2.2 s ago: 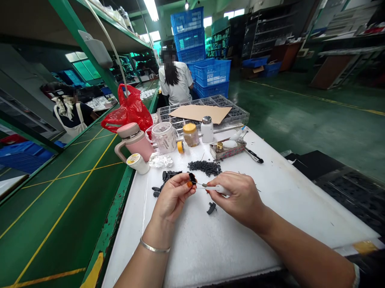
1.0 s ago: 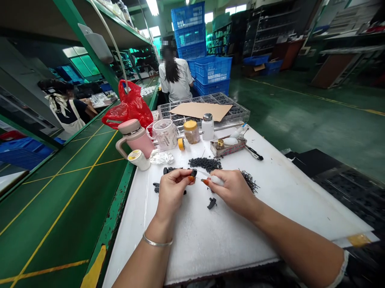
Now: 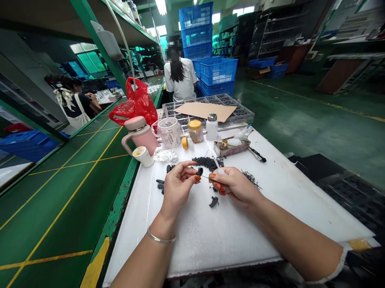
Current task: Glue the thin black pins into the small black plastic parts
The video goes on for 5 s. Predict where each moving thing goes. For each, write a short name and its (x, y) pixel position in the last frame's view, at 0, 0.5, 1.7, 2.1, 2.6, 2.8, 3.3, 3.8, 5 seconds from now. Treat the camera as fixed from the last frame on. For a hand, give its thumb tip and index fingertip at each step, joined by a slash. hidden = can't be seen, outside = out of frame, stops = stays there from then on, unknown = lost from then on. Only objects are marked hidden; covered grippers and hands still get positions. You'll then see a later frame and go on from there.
white glue squeeze bottle: (221, 172) (221, 172) (223, 171) (219, 173) (219, 174) (217, 174) (220, 173) (222, 173) (229, 168)
small black plastic part: (200, 171) (196, 169) (197, 169) (197, 171) (196, 171) (196, 172) (198, 173) (198, 172) (191, 168)
thin black pin: (206, 178) (205, 174) (205, 174) (204, 176) (204, 177) (204, 178) (206, 178) (204, 177) (211, 170)
left hand: (201, 176)/(197, 164) (198, 172)/(189, 160) (197, 174)/(190, 158) (196, 175)/(190, 158) (195, 176)/(189, 156) (193, 176)/(190, 156) (195, 177)/(192, 157) (198, 177)/(193, 159) (195, 173)/(192, 166)
right hand: (210, 176)/(217, 184) (208, 183)/(213, 175) (209, 177)/(213, 180) (207, 179)/(209, 178) (209, 177)/(212, 184) (208, 179)/(210, 186) (209, 174)/(215, 186) (208, 177)/(214, 184) (214, 172)/(214, 172)

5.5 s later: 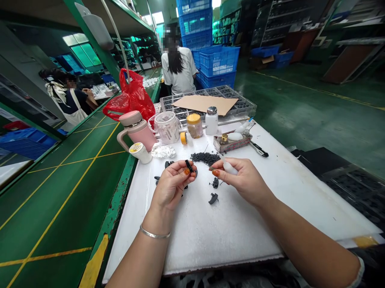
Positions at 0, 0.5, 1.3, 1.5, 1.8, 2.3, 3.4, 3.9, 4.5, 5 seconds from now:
white glue squeeze bottle: (229, 167) (228, 168) (226, 177) (226, 178) (225, 179) (223, 179) (218, 180) (216, 180) (221, 171) (223, 172)
small black plastic part: (189, 166) (191, 164) (190, 168) (191, 168) (191, 168) stops
thin black pin: (210, 169) (208, 168) (205, 174) (205, 175) (205, 176) (204, 177) hidden hidden (204, 174) (205, 172)
right hand: (213, 171)/(212, 171) (212, 172)/(211, 173) (212, 179)/(210, 180) (212, 180)/(210, 182) (213, 180)/(210, 183) (214, 182)/(212, 187) (212, 179)/(208, 177) (213, 180)/(209, 177) (209, 177)/(207, 183) (210, 176)/(214, 175)

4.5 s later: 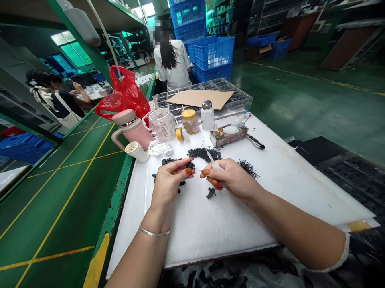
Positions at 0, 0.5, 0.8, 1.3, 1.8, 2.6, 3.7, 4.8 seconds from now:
white glue squeeze bottle: (215, 166) (218, 166) (214, 163) (218, 164) (217, 164) (216, 164) (214, 174) (227, 155)
right hand: (204, 172)/(202, 178) (205, 171)/(209, 170) (203, 166)/(209, 178) (203, 173)/(207, 167) (205, 166)/(209, 175) (201, 169)/(206, 174) (201, 174)/(203, 179) (218, 157)/(223, 161)

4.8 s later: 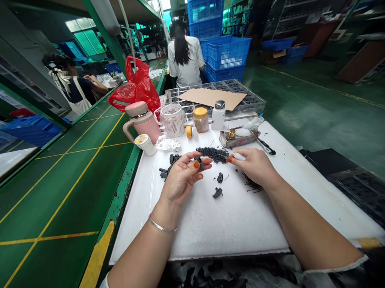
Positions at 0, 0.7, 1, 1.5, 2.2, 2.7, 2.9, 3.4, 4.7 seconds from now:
white glue squeeze bottle: (238, 157) (242, 155) (234, 165) (237, 158) (231, 166) (233, 168) (230, 170) (222, 174) (241, 157)
small black plastic part: (200, 163) (197, 159) (189, 155) (190, 154) (206, 160) (209, 162) (209, 161) (209, 161) (204, 158)
left hand: (202, 163)/(200, 155) (200, 162)/(195, 156) (189, 158)/(184, 153) (187, 159)/(186, 150) (205, 165)/(207, 161) (209, 166)/(208, 162) (210, 167)/(208, 162) (212, 169)/(207, 161) (205, 162)/(201, 159)
right hand: (229, 158)/(233, 162) (235, 157)/(233, 155) (232, 170)/(227, 171) (231, 164)/(232, 167) (219, 170)/(221, 166) (224, 170)/(225, 165) (224, 171)/(224, 167) (221, 174)/(217, 170) (223, 158)/(228, 161)

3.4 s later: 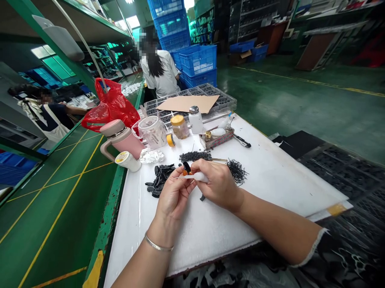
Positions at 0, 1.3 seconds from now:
white glue squeeze bottle: (199, 177) (213, 158)
left hand: (190, 174)/(186, 167) (182, 169)/(180, 167)
right hand: (198, 177)/(193, 174) (197, 162)/(203, 163)

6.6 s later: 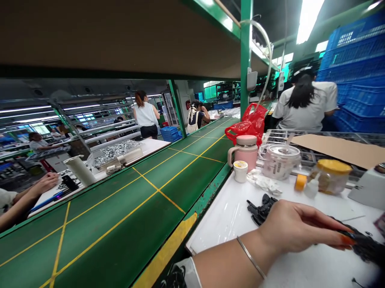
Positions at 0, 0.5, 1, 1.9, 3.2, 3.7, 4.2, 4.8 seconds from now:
small black plastic part: (350, 236) (355, 250) (333, 251) (335, 253) (336, 253) (335, 252) (334, 253) (333, 238)
left hand: (353, 245)/(355, 229) (362, 261)/(360, 249) (340, 259)/(335, 251) (336, 257)/(336, 254) (336, 257)/(336, 255) (334, 256)/(334, 254) (334, 257)/(334, 253) (336, 244)/(333, 237)

